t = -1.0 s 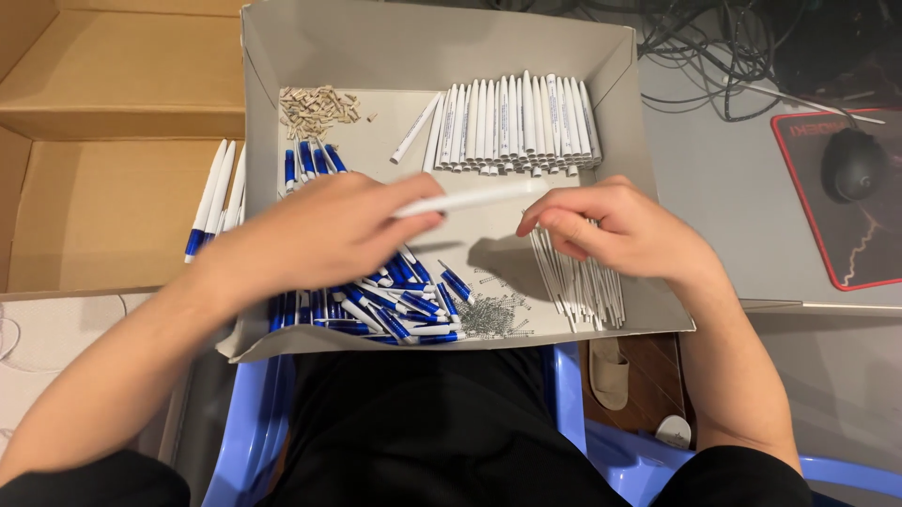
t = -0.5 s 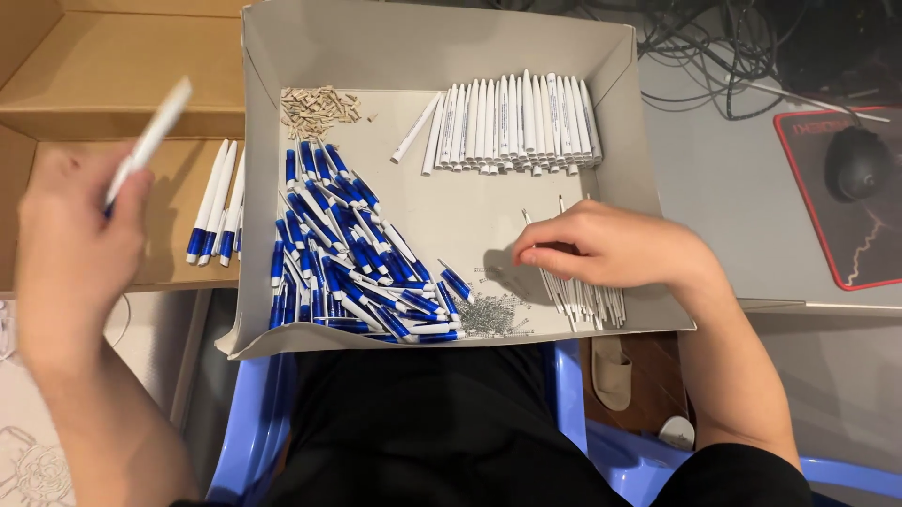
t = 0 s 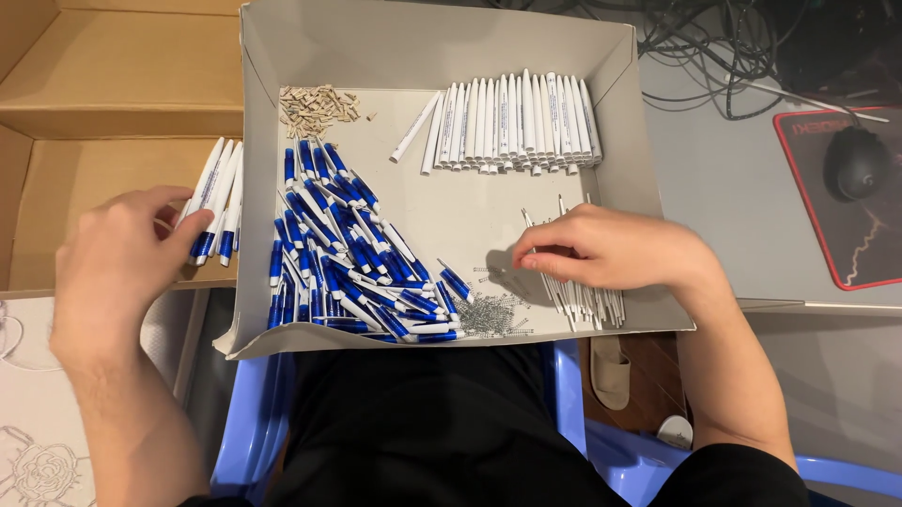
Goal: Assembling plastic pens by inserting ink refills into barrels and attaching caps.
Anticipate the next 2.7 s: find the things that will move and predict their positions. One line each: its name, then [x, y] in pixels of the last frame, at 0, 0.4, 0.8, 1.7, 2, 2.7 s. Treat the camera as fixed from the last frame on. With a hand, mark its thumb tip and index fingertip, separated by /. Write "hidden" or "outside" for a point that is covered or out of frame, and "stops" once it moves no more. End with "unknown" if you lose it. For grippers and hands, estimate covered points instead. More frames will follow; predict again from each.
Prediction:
left hand: [197, 216]/[199, 214] [203, 216]/[189, 202] [171, 144]/[159, 108] [464, 278]/[464, 268] [465, 302]/[469, 294] [470, 280]/[452, 290]
right hand: [529, 263]/[514, 273] [532, 231]/[520, 240] [554, 218]/[550, 217] [540, 268]/[555, 265] [544, 263]/[558, 265] [551, 255]/[573, 264]

